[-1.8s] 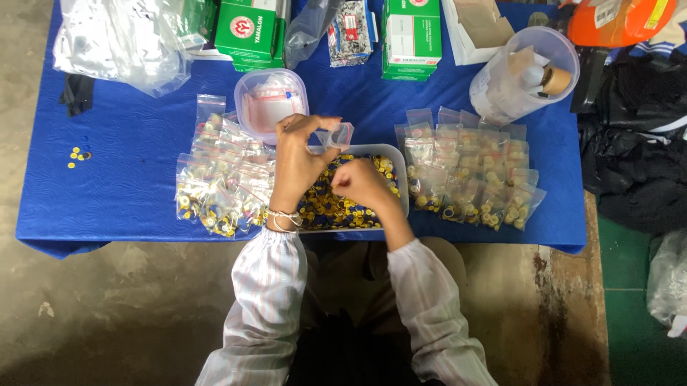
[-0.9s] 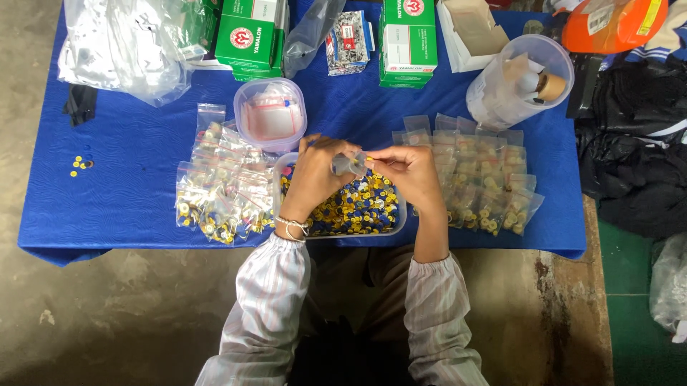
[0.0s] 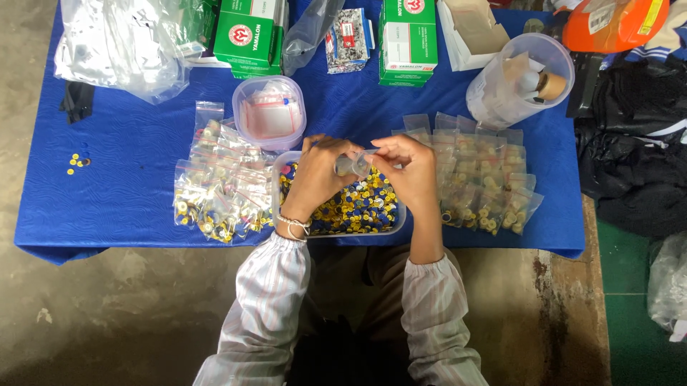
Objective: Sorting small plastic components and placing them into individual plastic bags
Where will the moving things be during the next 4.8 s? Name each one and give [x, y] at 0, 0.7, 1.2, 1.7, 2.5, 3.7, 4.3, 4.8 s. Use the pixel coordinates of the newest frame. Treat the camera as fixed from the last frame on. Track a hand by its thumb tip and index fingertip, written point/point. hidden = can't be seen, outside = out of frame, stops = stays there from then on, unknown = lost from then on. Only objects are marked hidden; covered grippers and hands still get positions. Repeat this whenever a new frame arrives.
small clear zip bag: [353, 165] [336, 138] [338, 138] [339, 142] [337, 142] [356, 165] stops
left hand: [355, 179]/[363, 153] [346, 151]/[340, 129] [347, 152]/[338, 124] [345, 155]/[342, 124] [344, 155]/[340, 127] [359, 179]/[365, 152] stops
right hand: [368, 158]/[371, 140] [384, 141]/[380, 132] [338, 195]/[335, 202] [315, 205]/[321, 204] [330, 198]/[327, 195] [375, 157]/[376, 141] [371, 156]/[376, 140] [368, 167]/[367, 151]

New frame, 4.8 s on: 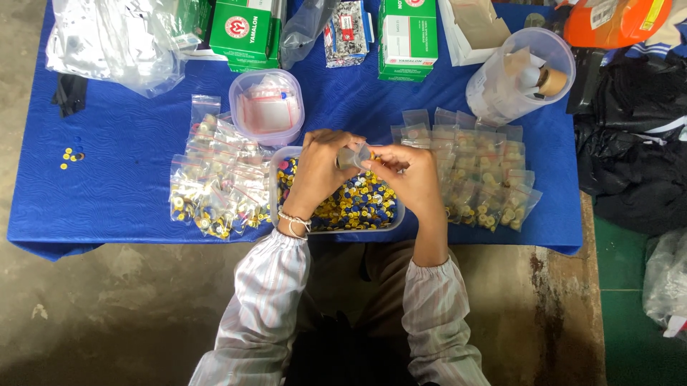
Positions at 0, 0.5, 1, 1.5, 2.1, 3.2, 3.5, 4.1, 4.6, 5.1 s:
small clear zip bag: [353, 158] [356, 156] [354, 148] [336, 135] [336, 133] [344, 146] [349, 154] stops
left hand: [358, 171]/[364, 142] [359, 172]/[364, 143] [367, 164]/[364, 133] [349, 148]/[339, 119] [348, 146]/[338, 119] [349, 156]/[351, 134] [352, 165]/[358, 140] [354, 169]/[361, 142] stops
right hand: [367, 163]/[366, 146] [381, 152]/[380, 140] [394, 135]/[392, 130] [369, 158]/[365, 157] [309, 201]/[310, 190] [375, 159]/[375, 148] [372, 156]/[374, 141] [368, 159]/[369, 143] [365, 160]/[368, 145] [371, 163]/[371, 144]

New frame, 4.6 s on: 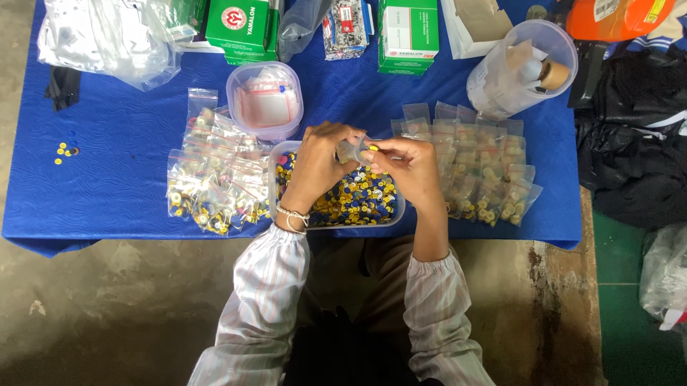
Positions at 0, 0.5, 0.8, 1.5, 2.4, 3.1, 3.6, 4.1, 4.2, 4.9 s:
small clear zip bag: [353, 151] [354, 151] [355, 153] [355, 153] [357, 153] [359, 153] [355, 152] [339, 134] stops
left hand: [357, 165]/[363, 138] [357, 166]/[364, 138] [357, 166]/[364, 141] [357, 166]/[364, 140] [359, 167]/[361, 145] [359, 166]/[365, 139] [360, 165]/[361, 144] [344, 141]/[341, 126] [343, 139]/[339, 125] [349, 147]/[339, 134]
right hand: [366, 155]/[369, 139] [372, 157]/[372, 138] [375, 146]/[383, 140] [368, 155]/[375, 130] [367, 140]/[377, 134] [370, 137]/[381, 134] [368, 149]/[372, 145] [392, 119]/[387, 122] [371, 135]/[370, 136] [324, 192]/[324, 187]

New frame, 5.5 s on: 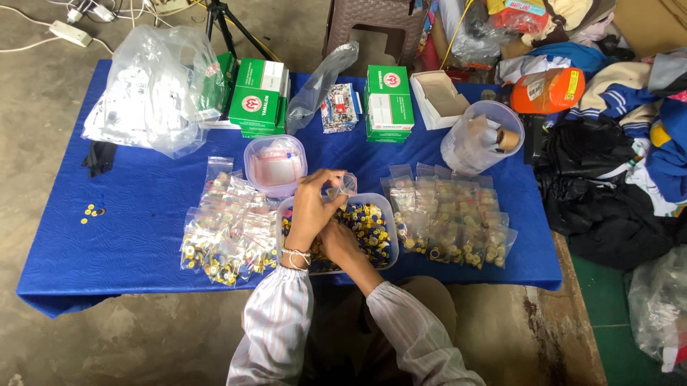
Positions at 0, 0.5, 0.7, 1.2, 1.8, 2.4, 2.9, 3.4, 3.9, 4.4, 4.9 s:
small clear zip bag: [341, 188] [341, 186] [340, 185] [340, 195] [352, 198] [352, 197] [353, 197] [346, 187] [352, 190] [354, 194] [348, 194]
pinch of small plastic discs: hidden hidden hidden [367, 198] [369, 188] [371, 190] [365, 190] [376, 180] [365, 190] hidden hidden
left hand: [348, 197]/[340, 188] [347, 195]/[338, 187] [346, 193]/[339, 187] [339, 208]/[343, 189] [357, 209]/[356, 190] [352, 211]/[355, 188] [360, 208]/[360, 190] [358, 198]/[357, 177] [358, 196]/[357, 182] stops
right hand: [322, 241]/[322, 235] [316, 239]/[316, 231] [320, 234]/[322, 231] [366, 204]/[364, 195] [366, 192]/[366, 181] [370, 195]/[370, 184] [366, 195]/[361, 186] [375, 185]/[372, 177] [367, 193]/[363, 184] [362, 186]/[363, 180] [358, 190]/[354, 187]

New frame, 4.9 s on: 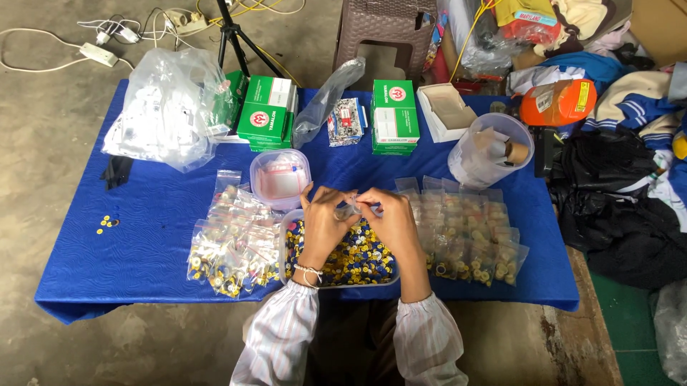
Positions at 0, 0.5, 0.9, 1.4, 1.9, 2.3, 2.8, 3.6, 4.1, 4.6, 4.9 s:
small clear zip bag: [348, 209] [347, 209] [363, 201] [363, 199] [364, 201] [360, 201] [359, 203] [360, 199] [361, 199] stops
left hand: [361, 212]/[355, 201] [361, 212]/[355, 202] [365, 222]/[363, 218] [362, 207]/[364, 208] [363, 207]/[365, 205] [366, 217]/[363, 205] [366, 211]/[363, 216] [366, 215]/[363, 213] [365, 216]/[367, 210] [361, 212]/[361, 191] [348, 203]/[344, 180]
right hand: [357, 205]/[353, 203] [357, 212]/[353, 208] [382, 190]/[380, 186] [381, 190]/[382, 186] [376, 192]/[377, 189] [372, 199]/[375, 197] [367, 200]/[367, 199] [374, 193]/[373, 196] [373, 193]/[372, 198] [384, 189]/[381, 191] [397, 181]/[386, 185]

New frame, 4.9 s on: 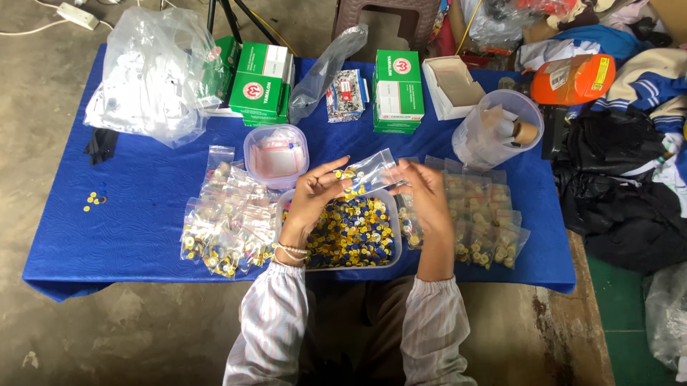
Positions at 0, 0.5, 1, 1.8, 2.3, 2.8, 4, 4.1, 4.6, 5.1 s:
small clear zip bag: [363, 175] [359, 180] [356, 185] [357, 189] [338, 182] [330, 184] [350, 188] [350, 187] [347, 188] [360, 185]
left hand: [348, 184]/[344, 160] [346, 186]/[346, 156] [365, 198]/[359, 172] [365, 196]/[362, 176] [352, 192]/[343, 170] [342, 191]/[336, 169] [366, 197]/[361, 179] [364, 197]/[360, 177] [361, 194]/[356, 174] [374, 202]/[371, 171]
right hand: [401, 162]/[389, 166] [383, 182]/[380, 174] [365, 182]/[364, 179] [372, 178]/[364, 180] [347, 220]/[355, 217] [343, 226]/[347, 222] [367, 175]/[370, 166] [365, 175]/[368, 168] [363, 182]/[361, 175] [373, 181]/[372, 172]

